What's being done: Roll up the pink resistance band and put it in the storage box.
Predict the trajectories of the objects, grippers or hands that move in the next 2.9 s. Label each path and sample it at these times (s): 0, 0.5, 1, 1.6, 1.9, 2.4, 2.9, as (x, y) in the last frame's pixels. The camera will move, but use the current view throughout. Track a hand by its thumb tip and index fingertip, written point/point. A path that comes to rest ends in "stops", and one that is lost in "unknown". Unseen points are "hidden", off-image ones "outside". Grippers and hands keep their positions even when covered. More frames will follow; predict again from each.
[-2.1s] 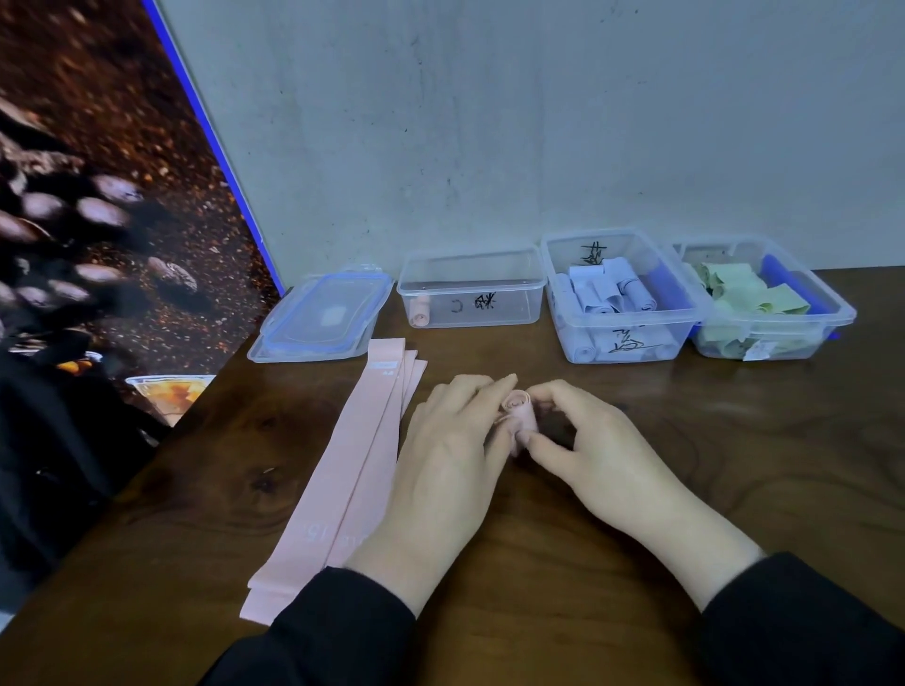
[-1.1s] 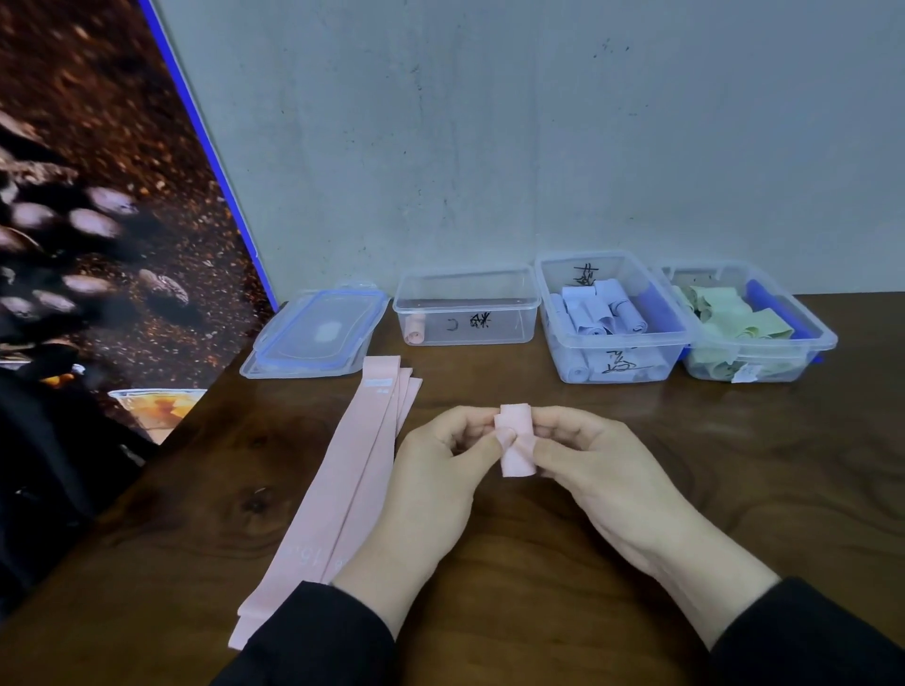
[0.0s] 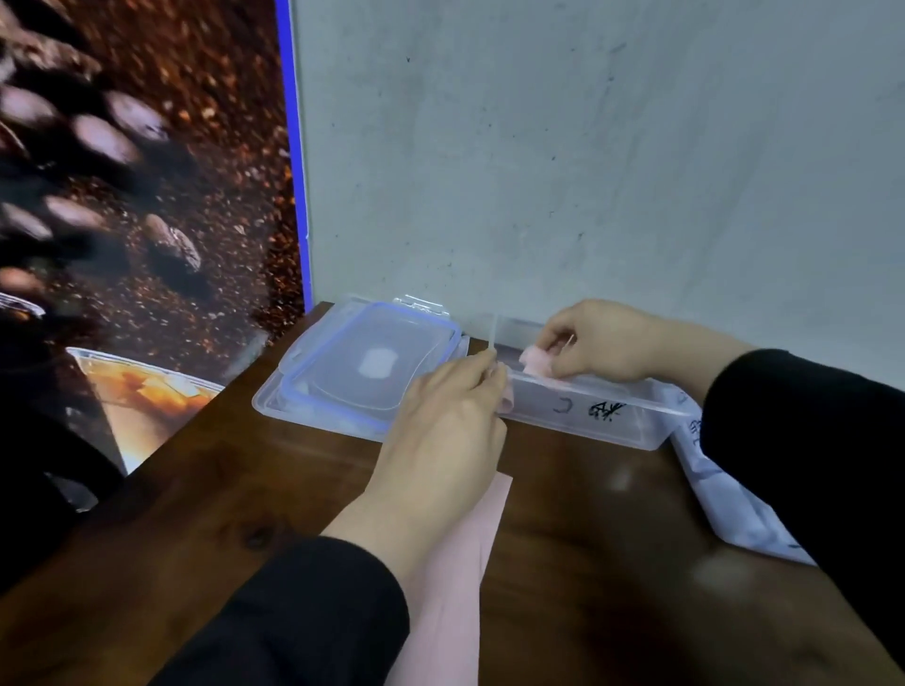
pink resistance band: (543, 368) (545, 402) stops
pink resistance band: (445, 608) (445, 608) (445, 608) (445, 608) (414, 635) outside outside
left hand: (477, 413)/(494, 382) (488, 411)/(507, 355) (491, 391)/(499, 346) (388, 478)/(415, 454) (416, 482)/(434, 433) (544, 605)/(546, 625) outside/(741, 626)
right hand: (550, 368)/(538, 358) (560, 413)/(546, 402) (531, 348)/(542, 365) (473, 456)/(479, 414) (481, 457)/(469, 441) (715, 433)/(725, 422) (853, 368)/(831, 313)

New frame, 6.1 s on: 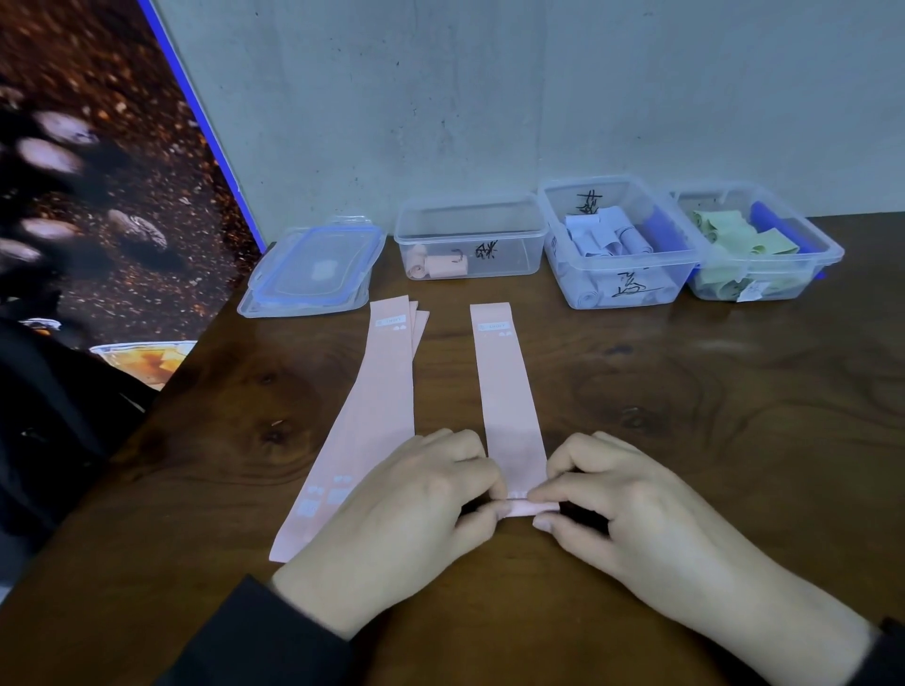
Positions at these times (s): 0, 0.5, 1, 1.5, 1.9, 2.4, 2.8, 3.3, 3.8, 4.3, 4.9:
pink resistance band: (512, 417) (515, 421) (515, 419) (513, 416) (514, 414) (513, 404) (512, 394) stops
left hand: (515, 508)/(510, 510) (515, 501)/(514, 497) (520, 502)/(516, 490) (509, 501)/(510, 482) (509, 481)/(515, 467) (512, 456)/(519, 453) (524, 455)/(516, 446) (520, 451)/(518, 431) (521, 448)/(522, 421) (514, 440)/(515, 410) (510, 428)/(507, 411)
right hand: (534, 521)/(523, 512) (544, 511)/(537, 514) (542, 501)/(526, 496) (542, 492)/(530, 481) (541, 491)/(529, 478) (535, 466)/(530, 471) (529, 455)/(515, 452) (529, 450)/(515, 447) (530, 450)/(515, 442) (532, 436)/(520, 438) (532, 431)/(517, 422)

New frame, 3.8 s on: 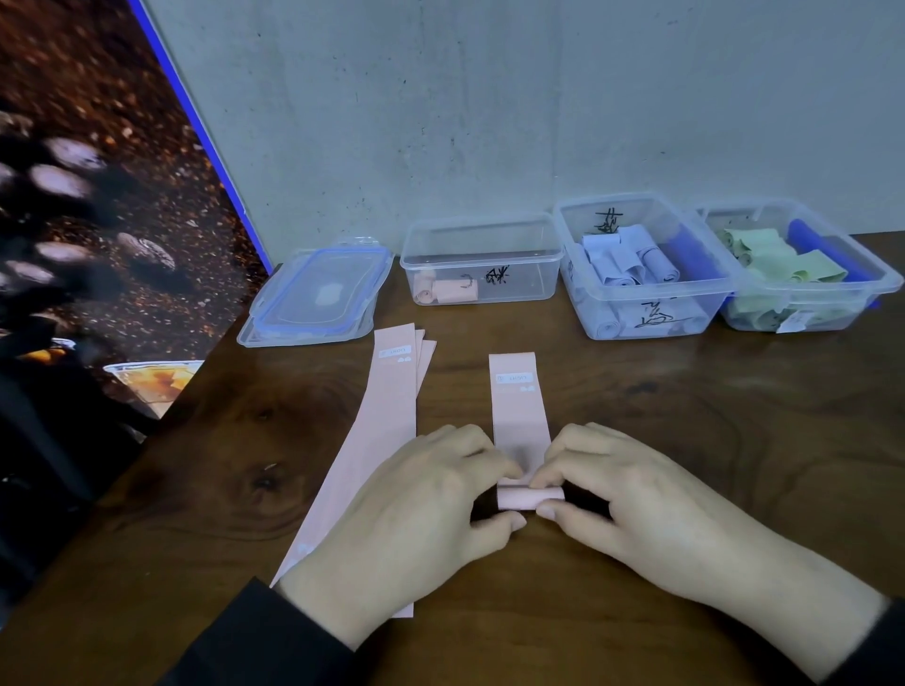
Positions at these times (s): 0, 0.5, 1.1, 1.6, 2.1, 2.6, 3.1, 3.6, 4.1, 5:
pink resistance band: (523, 446) (519, 445) (524, 444) (529, 450) (527, 456) (526, 464) (528, 467) (528, 470) (524, 457) (534, 419)
left hand: (532, 510)/(534, 475) (525, 499)/(527, 462) (520, 485)/(517, 463) (515, 481)/(520, 459) (518, 482)/(522, 453) (519, 484)/(525, 447) (515, 475)/(521, 453) (521, 485)/(522, 448) (516, 467)/(524, 443) (513, 433)/(522, 400)
right hand: (542, 511)/(526, 499) (544, 497)/(531, 494) (545, 491)/(529, 475) (544, 503)/(533, 474) (548, 501)/(538, 480) (549, 487)/(532, 473) (546, 497)/(534, 469) (548, 479)/(533, 470) (544, 449)/(532, 452) (529, 428)/(515, 415)

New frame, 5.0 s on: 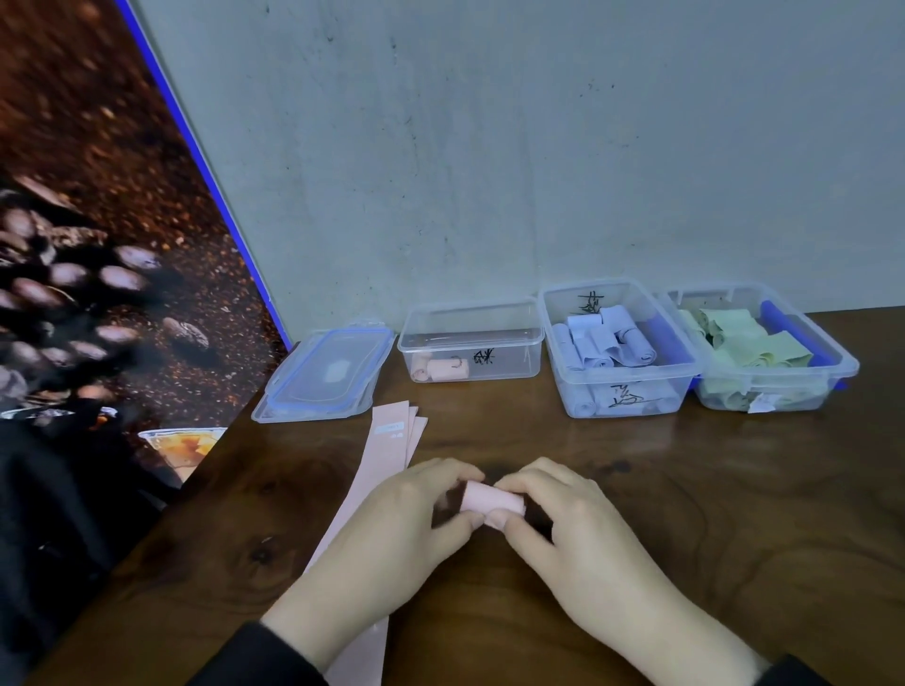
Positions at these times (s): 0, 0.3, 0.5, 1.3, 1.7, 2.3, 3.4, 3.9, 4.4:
pink resistance band: (492, 502) (518, 467) (527, 419) (489, 340) (498, 360) (488, 366) (463, 372) stops
pink resistance band: (365, 488) (365, 488) (365, 488) (365, 488) (365, 488) (365, 488) (365, 488) (299, 529) (363, 516)
left hand: (481, 513)/(490, 481) (507, 463)/(530, 427) (515, 415)/(535, 381) (431, 377)/(421, 335) (435, 375)/(423, 336) (439, 373)/(423, 336) (365, 466)/(374, 429) (371, 444)/(374, 410) (433, 448)/(453, 468)
right hand: (493, 509)/(483, 496) (526, 468)/(515, 463) (525, 417)/(518, 408) (491, 338)/(486, 336) (492, 348)/(486, 352) (474, 359)/(486, 362) (402, 405)/(407, 392) (411, 385)/(401, 388) (518, 305)/(507, 311)

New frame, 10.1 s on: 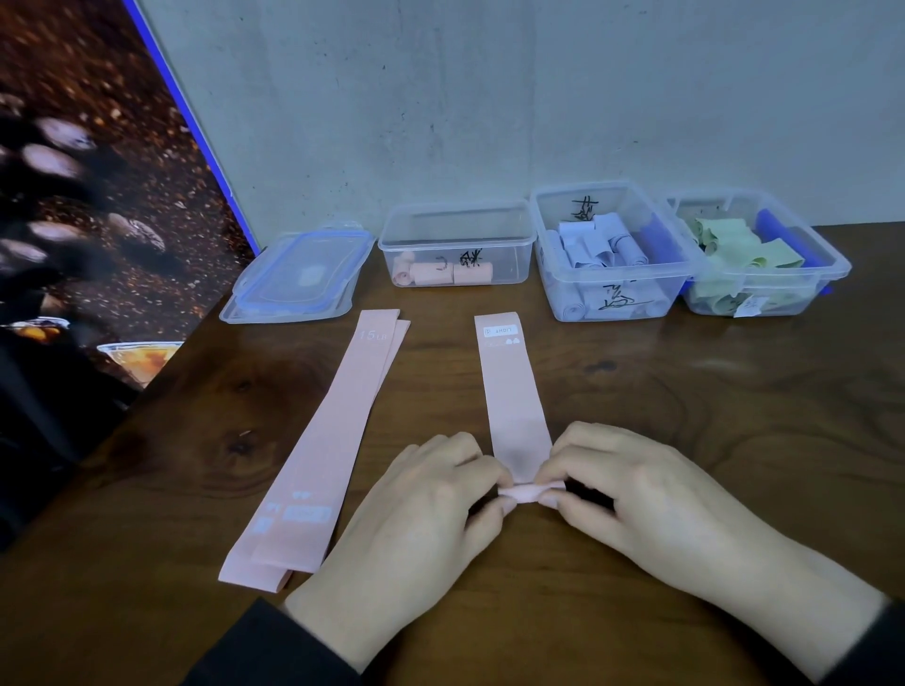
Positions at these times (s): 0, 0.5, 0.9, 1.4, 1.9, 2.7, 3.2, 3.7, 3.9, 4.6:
pink resistance band: (515, 417) (514, 413) (518, 420) (519, 425) (519, 431) (522, 438) (523, 447) (524, 454) (524, 458) (527, 470)
left hand: (515, 494)/(516, 488) (511, 477)/(517, 461) (521, 489)/(521, 466) (521, 489)/(524, 463) (515, 486)/(520, 462) (513, 481)/(520, 455) (515, 480)/(519, 453) (516, 482)/(518, 446) (510, 477)/(516, 446) (518, 487)/(521, 454)
right hand: (549, 496)/(536, 491) (544, 488)/(532, 470) (545, 490)/(535, 483) (547, 489)/(535, 479) (543, 499)/(530, 465) (547, 492)/(530, 459) (546, 495)/(538, 476) (550, 487)/(535, 474) (544, 502)/(528, 465) (546, 496)/(530, 468)

